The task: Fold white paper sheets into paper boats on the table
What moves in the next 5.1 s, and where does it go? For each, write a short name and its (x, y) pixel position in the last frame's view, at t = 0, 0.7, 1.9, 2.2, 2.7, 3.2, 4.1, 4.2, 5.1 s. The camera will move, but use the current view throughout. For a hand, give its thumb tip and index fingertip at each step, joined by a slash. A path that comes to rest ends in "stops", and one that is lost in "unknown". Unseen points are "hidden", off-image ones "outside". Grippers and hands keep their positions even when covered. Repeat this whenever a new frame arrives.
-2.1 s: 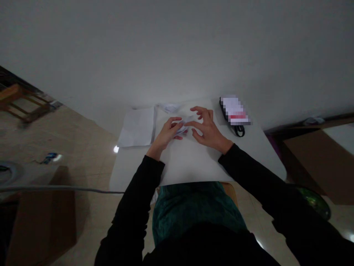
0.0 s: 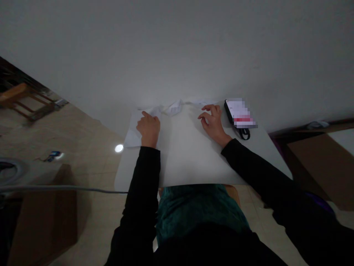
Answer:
white paper sheet: (141, 126) (155, 92) (188, 129) (194, 131) (199, 137) (202, 139) (205, 119) (204, 119) (208, 115)
left hand: (153, 119)/(142, 112) (130, 86)/(132, 99) (191, 124)/(186, 126) (193, 119)/(189, 118) (200, 121)/(195, 117) (200, 122)/(197, 121) (199, 120)/(185, 106) (197, 118)/(183, 107) (183, 111)/(177, 115)
right hand: (203, 118)/(199, 120) (198, 118)/(196, 100) (199, 126)/(199, 130) (201, 122)/(205, 128) (203, 120)/(206, 123) (203, 119)/(206, 123) (212, 110)/(216, 114) (211, 111)/(215, 115) (215, 109)/(218, 112)

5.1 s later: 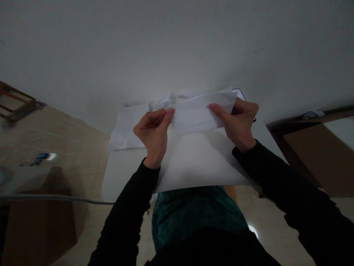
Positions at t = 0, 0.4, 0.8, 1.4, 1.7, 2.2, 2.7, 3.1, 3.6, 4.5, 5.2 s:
white paper sheet: (202, 112) (200, 114) (198, 115) (200, 114) (199, 114) (198, 118) (195, 140) (195, 141) (196, 141) (190, 125) (192, 127)
left hand: (172, 108)/(166, 114) (171, 108)/(162, 120) (173, 109)/(159, 122) (174, 111)/(175, 107) (173, 110)/(175, 107) (174, 113)/(173, 109) (198, 128)/(196, 121) (197, 129)/(189, 139) (198, 130)/(191, 139) (190, 120)/(183, 124) (191, 122)/(185, 127)
right hand: (210, 105)/(214, 108) (209, 106)/(213, 112) (208, 106)/(213, 110) (209, 103)/(227, 116) (209, 103)/(232, 114) (208, 104)/(213, 109) (194, 125)/(202, 127) (196, 120)/(199, 126) (197, 121)/(201, 125) (195, 116)/(201, 134) (206, 109)/(208, 122)

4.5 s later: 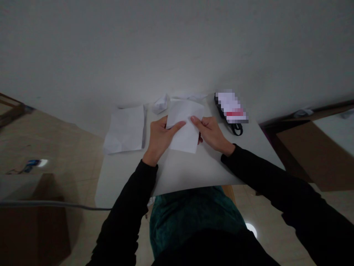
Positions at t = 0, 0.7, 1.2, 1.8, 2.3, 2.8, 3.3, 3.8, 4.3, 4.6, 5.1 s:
white paper sheet: (185, 126) (187, 128) (181, 121) (177, 120) (185, 129) (188, 131) (182, 120) (172, 115) (181, 125) (187, 129) (188, 132)
left hand: (185, 121)/(178, 125) (186, 123)/(181, 129) (178, 117)/(175, 120) (183, 122)/(174, 128) (190, 132)/(184, 130) (190, 132)/(186, 133) (181, 118)/(174, 131) (174, 116)/(175, 121) (179, 123)/(172, 110) (181, 122)/(183, 128) (186, 122)/(184, 122)
right hand: (190, 117)/(196, 136) (200, 111)/(203, 124) (186, 124)/(188, 136) (186, 125)/(189, 132) (193, 118)/(197, 124) (200, 111)/(202, 124) (189, 119)/(191, 131) (192, 127)/(184, 121) (192, 125)/(193, 131) (194, 119)/(194, 122) (193, 120)/(194, 122)

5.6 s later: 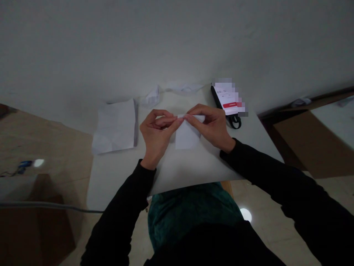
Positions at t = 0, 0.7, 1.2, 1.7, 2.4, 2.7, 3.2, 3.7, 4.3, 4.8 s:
white paper sheet: (188, 132) (190, 134) (190, 133) (186, 127) (192, 142) (186, 136) (178, 132) (176, 128) (180, 134) (183, 128)
left hand: (184, 119)/(173, 117) (185, 120)/(173, 120) (185, 119)/(172, 122) (179, 115)/(170, 110) (191, 130)/(190, 118) (183, 122)/(182, 132) (173, 117)/(174, 126) (168, 115)/(165, 127) (177, 120)/(176, 126) (178, 118)/(180, 115)
right hand: (184, 118)/(188, 122) (186, 117)/(191, 123) (185, 116)/(189, 121) (188, 111)/(187, 111) (181, 123)/(180, 128) (180, 122)/(184, 129) (178, 124)/(184, 133) (181, 121)/(182, 126) (181, 127)/(182, 132) (184, 119)/(184, 122)

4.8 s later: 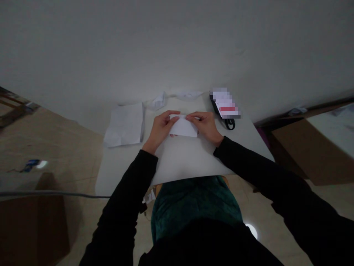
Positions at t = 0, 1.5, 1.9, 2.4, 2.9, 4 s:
white paper sheet: (184, 126) (183, 142) (187, 144) (182, 142) (182, 141) (175, 145)
left hand: (180, 118)/(182, 116) (177, 158)/(182, 143) (180, 157)/(182, 150) (187, 163)/(183, 147) (179, 154)/(184, 143) (178, 162)/(174, 161)
right hand: (185, 118)/(185, 121) (185, 139)/(192, 141) (185, 137)/(188, 129) (197, 127)/(197, 128) (194, 143)/(192, 144) (191, 158)/(187, 157)

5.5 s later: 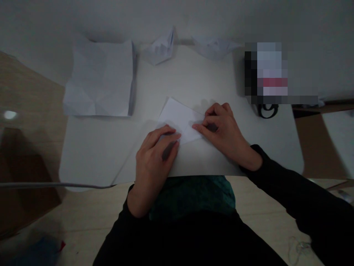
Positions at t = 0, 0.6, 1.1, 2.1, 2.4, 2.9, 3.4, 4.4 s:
white paper sheet: (180, 123) (179, 123) (180, 124) (186, 125) (187, 125) (186, 126) (186, 126) (177, 151)
left hand: (177, 143)/(181, 136) (177, 146)/(184, 138) (186, 153)/(191, 144) (185, 149)/(190, 143) (187, 150)/(190, 145) (184, 147)/(190, 143) (176, 148)/(190, 141) (167, 176)/(181, 170)
right hand: (192, 126)/(201, 133) (193, 122)/(201, 131) (192, 121)/(200, 129) (194, 148)/(190, 144) (194, 147)/(191, 144) (212, 129)/(211, 133) (187, 160)/(184, 151) (197, 158)/(189, 156)

